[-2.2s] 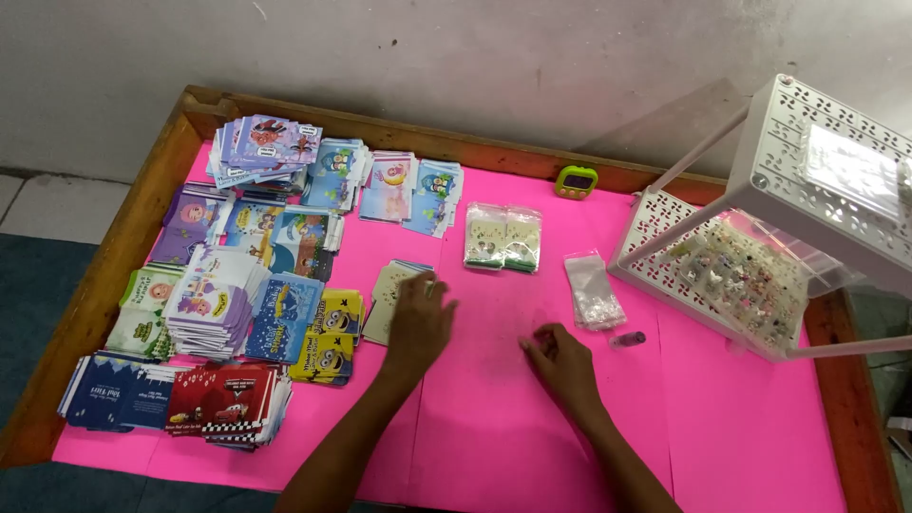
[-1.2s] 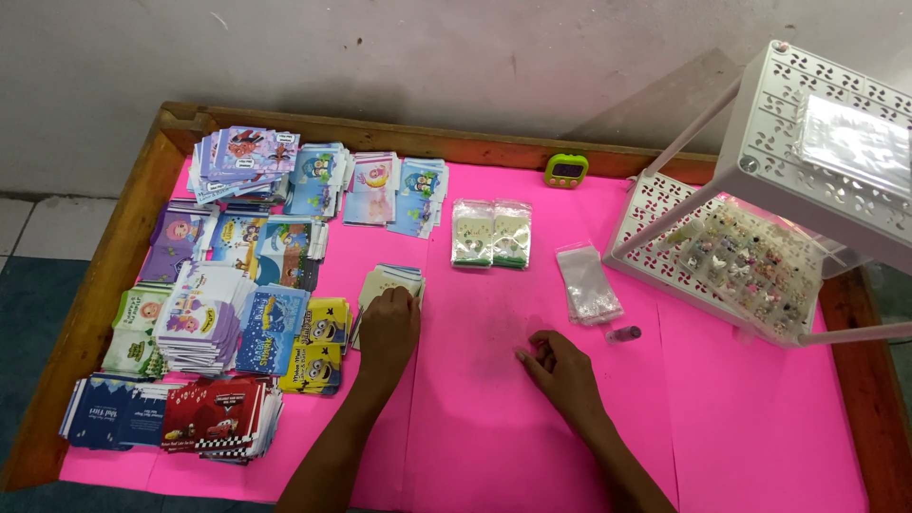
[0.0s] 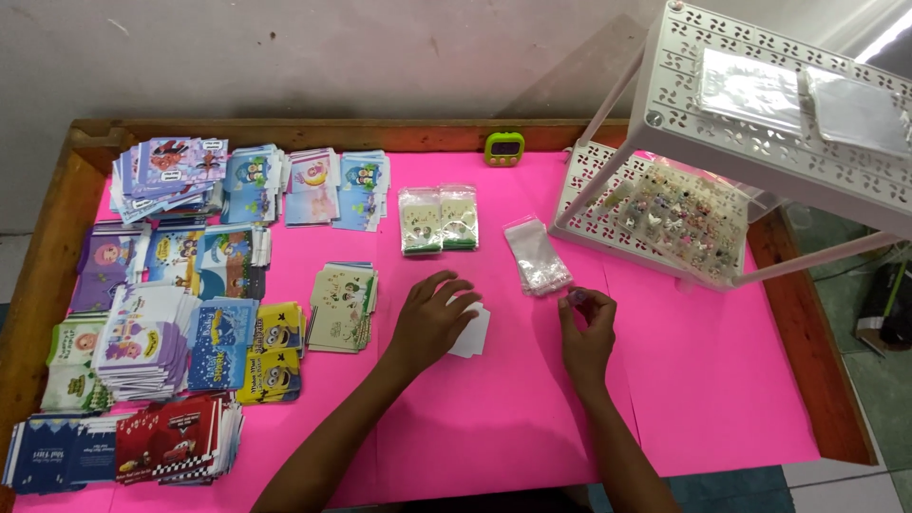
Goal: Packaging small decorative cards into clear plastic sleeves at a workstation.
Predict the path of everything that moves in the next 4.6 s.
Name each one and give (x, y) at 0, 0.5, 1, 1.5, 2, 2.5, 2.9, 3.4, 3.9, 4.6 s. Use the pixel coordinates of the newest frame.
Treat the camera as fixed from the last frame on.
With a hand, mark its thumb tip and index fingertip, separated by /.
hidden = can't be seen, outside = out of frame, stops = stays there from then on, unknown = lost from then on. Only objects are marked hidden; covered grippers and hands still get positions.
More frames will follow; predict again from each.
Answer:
pale green envelope card with white back: (459, 326) (450, 313) stops
small purple glue stick: (576, 298) (508, 334) (484, 363) (508, 334) (489, 361) (481, 307) (484, 307) (497, 321) (481, 365) (486, 359)
left hand: (475, 311)/(475, 297) (451, 333)/(469, 319) (452, 331)/(457, 320) stops
right hand: (560, 301)/(581, 297) (493, 333)/(497, 319) (467, 355)/(469, 347) (494, 328)/(499, 322) (470, 354)/(474, 347) (466, 304)/(469, 297) (469, 306)/(475, 298) (481, 321)/(488, 312) (466, 362)/(468, 354) (470, 357)/(474, 349)

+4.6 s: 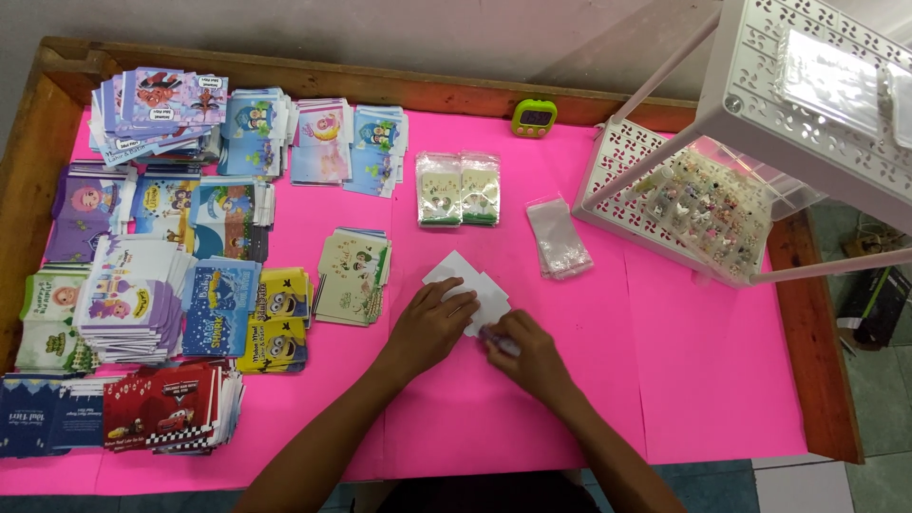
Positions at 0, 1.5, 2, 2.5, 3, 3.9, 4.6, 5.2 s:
small purple glue stick: (500, 342) (508, 331) (511, 323) (522, 317) stops
right hand: (488, 341)/(492, 333) (496, 328)/(502, 324) (501, 321)/(508, 316) (509, 315)/(519, 311) (510, 315)/(520, 308) (509, 314)/(518, 307) (509, 314)/(518, 306) (515, 308)/(524, 304)

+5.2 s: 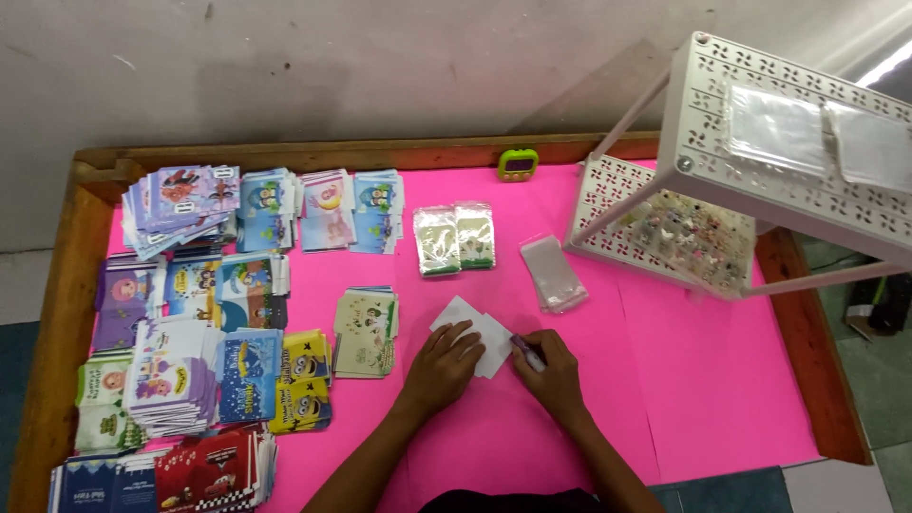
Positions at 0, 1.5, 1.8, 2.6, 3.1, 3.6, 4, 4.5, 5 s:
small purple glue stick: (527, 352) (499, 332) (505, 334) (498, 385) (512, 368) (502, 333) (503, 335) (505, 336) (506, 375)
left hand: (473, 355)/(481, 349) (475, 359)/(477, 355) (473, 358)/(476, 355) (473, 357)/(476, 353) (473, 357)/(476, 353) (471, 358)/(476, 353) (471, 358)/(476, 353) (473, 356)/(470, 331) (472, 357)/(464, 324)
right hand: (515, 347)/(523, 343) (489, 331)/(496, 325) (492, 335)/(501, 327) (490, 381)/(493, 377) (502, 365)/(508, 360) (492, 333)/(498, 327) (494, 336)/(500, 329) (493, 338)/(500, 331) (494, 375)/(499, 368)

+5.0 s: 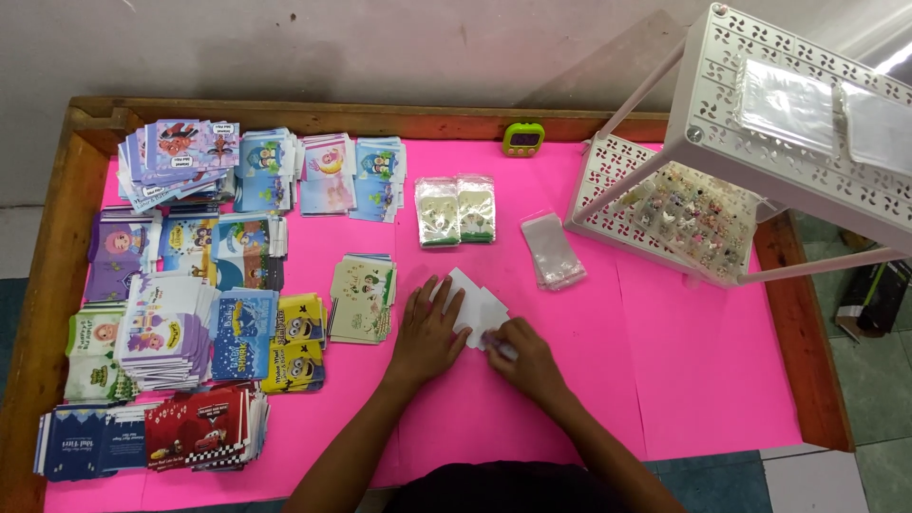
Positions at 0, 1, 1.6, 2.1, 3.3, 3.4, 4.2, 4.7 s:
small purple glue stick: (502, 346) (491, 300) (503, 313) (499, 352) (505, 309) (498, 302) (489, 362) (494, 358)
left hand: (468, 328)/(462, 295) (467, 328)/(468, 302) (468, 328)/(468, 303) (468, 328)/(468, 303) (467, 328)/(473, 314) stops
right hand: (490, 347)/(494, 339) (481, 298)/(487, 293) (490, 312)/(497, 305) (486, 353)/(493, 342) (491, 311)/(500, 302) (484, 303)/(493, 294) (481, 364)/(482, 355) (483, 359)/(489, 352)

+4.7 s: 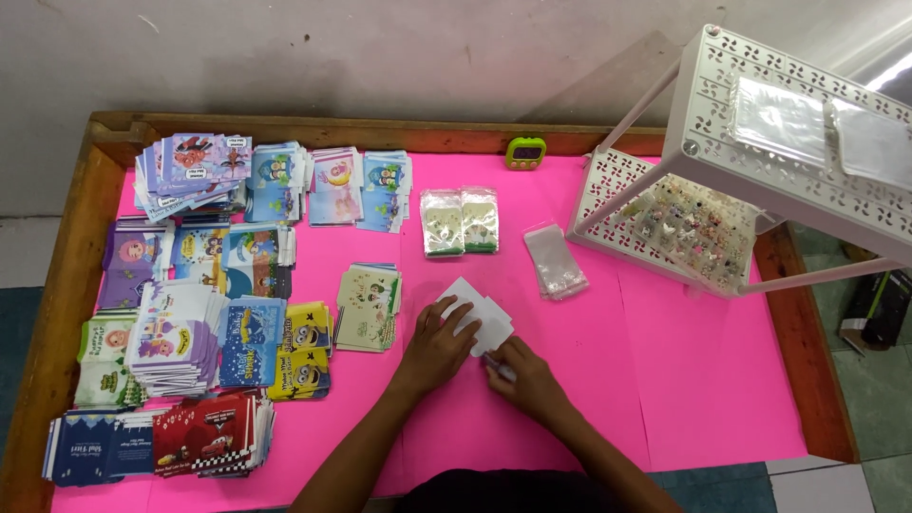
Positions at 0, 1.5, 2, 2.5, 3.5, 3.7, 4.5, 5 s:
small purple glue stick: (499, 366) (510, 353) (513, 347) (510, 321) (515, 339) (498, 365) (595, 307) (603, 307)
left hand: (472, 338)/(478, 325) (472, 338)/(477, 324) (472, 338)/(478, 324) (471, 337)/(478, 323) (473, 338)/(478, 324) (472, 337)/(479, 323) (489, 367)/(486, 331) (480, 354)/(485, 332)
right hand: (488, 368)/(493, 361) (497, 353)/(503, 346) (502, 347)/(509, 341) (496, 321)/(504, 315) (506, 340)/(513, 333) (488, 366)/(493, 357) (585, 306)/(604, 300) (583, 314)/(613, 295)

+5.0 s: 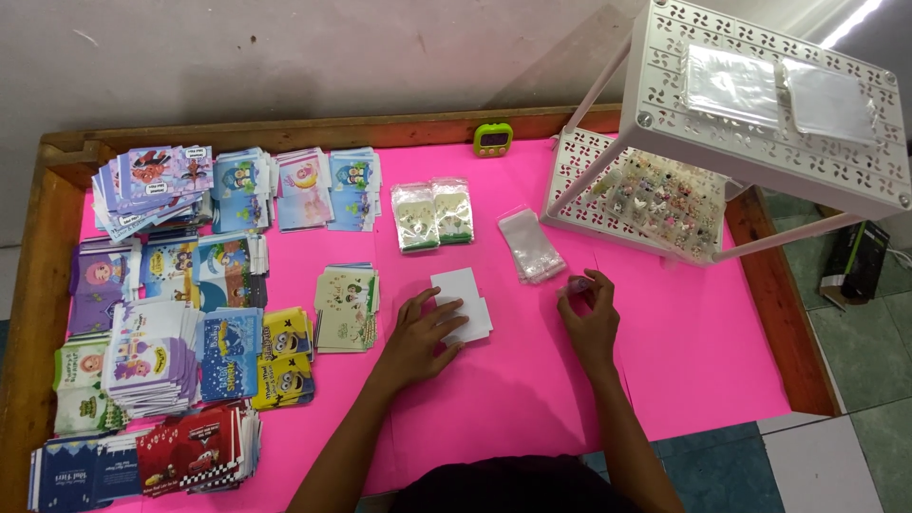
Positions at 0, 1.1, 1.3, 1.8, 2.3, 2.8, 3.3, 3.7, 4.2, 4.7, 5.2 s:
left hand: (461, 344)/(464, 322) (450, 330)/(459, 327) (446, 331)/(460, 329) (452, 334)/(459, 330) (451, 336)/(461, 334) (462, 332)/(459, 332) (458, 335)/(452, 333) (451, 335)/(451, 326) (452, 336)/(455, 333) (449, 339)/(456, 333) (442, 340)/(454, 330)
right hand: (559, 295)/(587, 273) (480, 324)/(486, 322) (482, 324)/(487, 323) (485, 320)/(490, 315) (477, 326)/(488, 318) (476, 325)/(487, 318) (475, 327)/(486, 319) (474, 326)/(485, 319) (475, 327)/(486, 319) (482, 325)/(490, 320) (485, 318)/(487, 308)

